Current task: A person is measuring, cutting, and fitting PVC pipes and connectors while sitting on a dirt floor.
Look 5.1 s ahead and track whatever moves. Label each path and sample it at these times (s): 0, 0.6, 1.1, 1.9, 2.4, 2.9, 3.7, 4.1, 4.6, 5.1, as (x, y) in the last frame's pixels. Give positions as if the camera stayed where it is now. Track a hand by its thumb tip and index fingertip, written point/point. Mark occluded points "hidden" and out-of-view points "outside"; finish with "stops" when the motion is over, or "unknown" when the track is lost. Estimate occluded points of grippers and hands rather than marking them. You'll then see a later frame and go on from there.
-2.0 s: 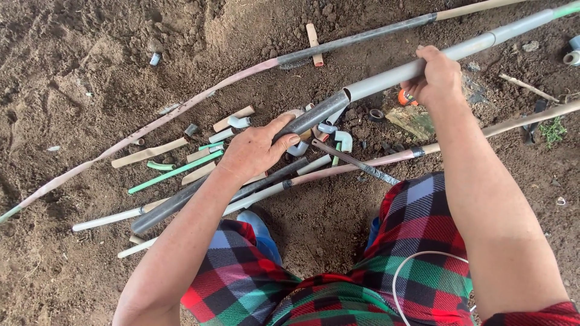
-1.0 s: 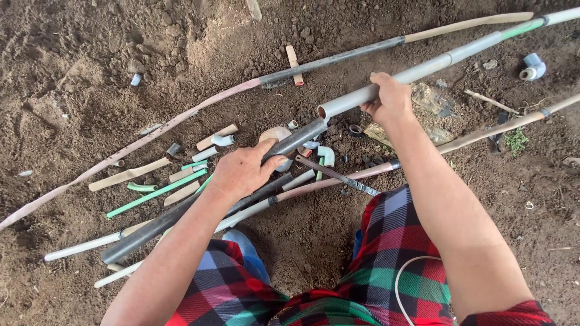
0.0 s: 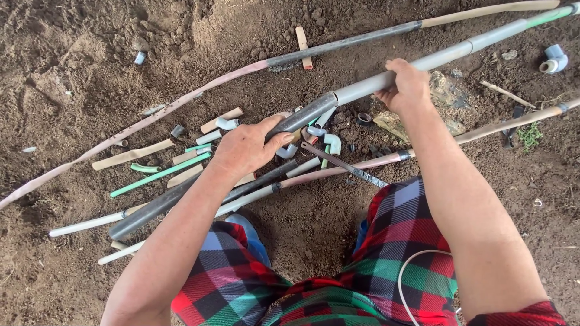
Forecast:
long light grey pipe with green section: (444, 56) (436, 52) (398, 74) (424, 106) (428, 109) (432, 112) (435, 115) (429, 113) (394, 100) (388, 69)
dark grey pipe: (225, 166) (225, 149) (160, 180) (162, 174) stops
short narrow grey pipe piece: hidden hidden (193, 152) (193, 152) (193, 152) (193, 152) (193, 152) (198, 148) (201, 145) (182, 124)
straight thin green pipe: (160, 175) (160, 175) (160, 175) (160, 175) (149, 185) (148, 184) (134, 179) stops
left hand: (290, 134)/(284, 117) (288, 122)/(283, 121) (203, 168)/(205, 164) (196, 165)/(195, 162) (191, 165)/(192, 162) (191, 167)/(193, 161) (210, 161)/(206, 155) (201, 155)/(200, 156) (209, 153)/(207, 148) (202, 137)/(188, 120)
right hand: (389, 61)/(398, 64) (406, 51)/(404, 48) (409, 56)/(409, 56) (433, 90)/(428, 93) unknown

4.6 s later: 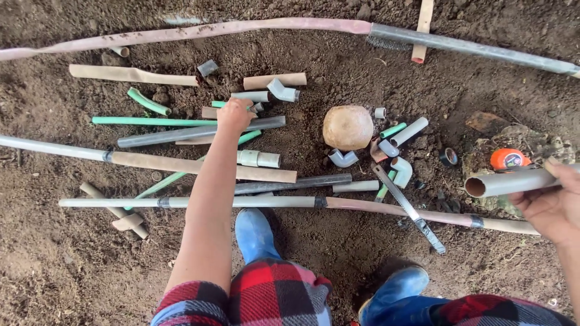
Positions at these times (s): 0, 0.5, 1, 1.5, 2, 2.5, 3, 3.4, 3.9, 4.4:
long light grey pipe with green section: (535, 179) outside outside outside outside outside outside outside outside outside
short narrow grey pipe piece: (256, 108) (265, 90) (454, 181) (498, 192) (500, 189) (457, 168) (500, 180) (490, 171) (471, 165) (461, 157)
left hand: (251, 114)/(250, 106) (267, 103)/(258, 72) (413, 164)/(422, 136) (472, 180)/(466, 151) (491, 176)/(465, 151) (456, 167)/(441, 146) (500, 174)/(481, 157) (497, 165)/(470, 150) (484, 165)/(453, 152) (483, 163)/(458, 147)
right hand: (550, 164)/(545, 165) (548, 149)/(543, 145) outside/(568, 131) (573, 123)/(556, 133) (572, 124)/(555, 136) (566, 123)/(551, 136) (560, 121)/(546, 134) (564, 122)/(549, 135) (567, 122)/(550, 136) (560, 124)/(543, 136)

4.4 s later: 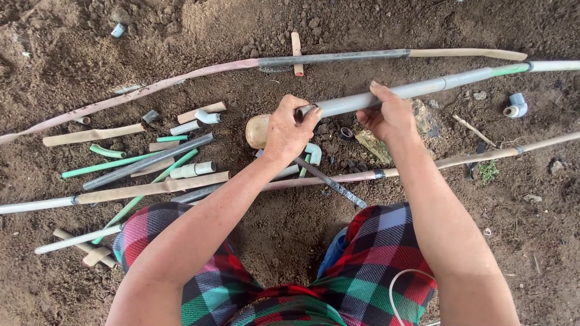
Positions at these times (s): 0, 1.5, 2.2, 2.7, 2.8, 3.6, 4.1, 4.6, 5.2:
long light grey pipe with green section: (421, 88) (419, 82) (423, 85) (390, 87) (382, 88) (378, 95) (379, 97) stops
short narrow grey pipe piece: (308, 111) (326, 95) (328, 99) (256, 164) (256, 177) (260, 184) stops
white and tan taped pipe: (75, 200) (75, 200) (75, 200) (75, 200) (75, 200) (75, 200) (62, 192) (70, 194) (70, 194)
short tan pipe piece: hidden hidden hidden hidden hidden hidden (161, 179) (174, 180) (174, 180)
left hand: (317, 109)/(306, 107) (227, 187)/(221, 174) (329, 103)/(329, 92) (252, 165)/(246, 161) (252, 180)/(248, 177) (192, 189)/(188, 189) (185, 170)/(182, 167) (192, 199)/(206, 206) (205, 192)/(203, 200)
right hand: (376, 79)/(380, 92) (393, 73)/(389, 76) (394, 76)/(388, 80) (392, 75)/(389, 76) (391, 76)/(388, 79) (389, 80)/(387, 88) (391, 84)/(390, 90) (390, 84)/(386, 91) (383, 86)/(381, 89)

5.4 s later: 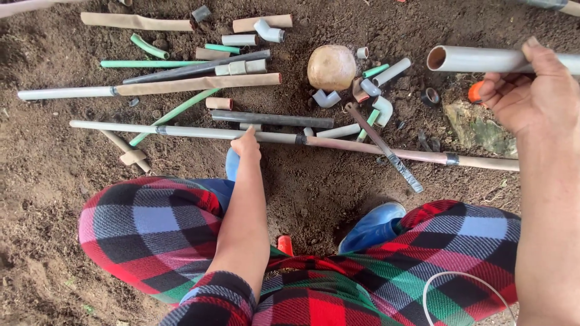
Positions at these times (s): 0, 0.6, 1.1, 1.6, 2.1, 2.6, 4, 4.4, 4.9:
long light grey pipe with green section: (512, 61) (560, 54) outside outside outside outside outside outside outside
short wide grey pipe sleeve: (251, 127) (265, 111) (282, 94) (346, 64) (404, 45) (405, 50) (406, 56) (412, 56) (413, 60)
long white and pink taped pipe: (301, 139) (304, 141) (318, 152) stops
left hand: (251, 126)/(241, 138) (266, 128)/(242, 128) (294, 97)/(281, 96) (340, 69)/(340, 66) (389, 61)/(377, 59) (395, 68)/(370, 73) (408, 58)/(402, 43) (410, 72)/(417, 37) (412, 79)/(422, 42)
right hand: (539, 42)/(528, 47) (542, 35)/(532, 39) (552, 31)/(542, 32) (553, 35)/(536, 35) (533, 41)/(514, 45) (535, 41)/(517, 46) (544, 43)/(527, 47) (538, 44)/(518, 49) (535, 47)/(518, 51)

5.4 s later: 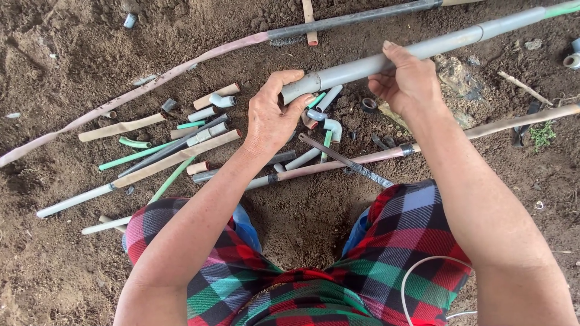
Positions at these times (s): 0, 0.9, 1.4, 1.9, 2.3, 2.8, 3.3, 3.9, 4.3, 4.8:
long light grey pipe with green section: (449, 43) (444, 45) (469, 46) (452, 49) (452, 46) (453, 47) (449, 45) (417, 53) (407, 57) (438, 33)
short wide grey pipe sleeve: (301, 88) (291, 92) (326, 107) (328, 95) (329, 88) (326, 87) (322, 86) (320, 84) (325, 83) (326, 89)
left hand: (309, 100)/(300, 74) (307, 98)/(302, 75) (338, 107)/(335, 91) (337, 102)/(331, 82) (341, 95)/(334, 72) (339, 93)/(329, 74) (332, 102)/(324, 60) (323, 98)/(317, 69) (286, 133)/(289, 118) (304, 123)/(299, 124)
right hand: (389, 45)/(384, 51) (402, 39)/(392, 47) (460, 37)/(457, 39) (385, 58)/(382, 60) (351, 64)/(344, 73) (342, 69)/(332, 77) (345, 65)/(339, 74) (350, 60)/(343, 69) (361, 59)/(351, 67) (355, 65)/(348, 75)

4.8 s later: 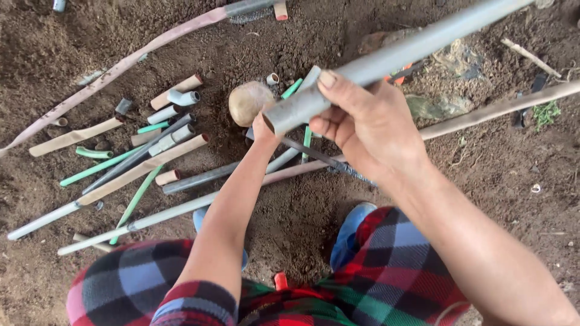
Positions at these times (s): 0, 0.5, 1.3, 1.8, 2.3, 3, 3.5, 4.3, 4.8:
long light grey pipe with green section: (444, 33) outside (489, 34) (488, 34) (470, 35) (459, 38) (462, 37) stops
short wide grey pipe sleeve: (292, 112) (292, 104) (301, 95) (288, 105) (273, 113) (265, 125) (251, 118) (265, 118) (264, 116)
short green pipe piece: (292, 89) (282, 71) (185, 257) (198, 243) (195, 202) (185, 219) (166, 211) (190, 203) hidden
left hand: (283, 114)/(277, 115) (280, 91)/(273, 85) (213, 152)/(213, 131) (234, 148)/(225, 127) (250, 138)/(224, 104) (260, 154)/(246, 110) (249, 144)/(234, 103) (221, 137)/(237, 102) (237, 138)/(239, 103)
right hand: (327, 81)/(321, 88) (328, 74)/(321, 81) (326, 68)/(326, 79) (314, 77)/(316, 90) (298, 84)/(302, 99) (292, 90)/(295, 106) (293, 88)/(291, 101) (294, 88)/(300, 101) (294, 86)/(302, 101)

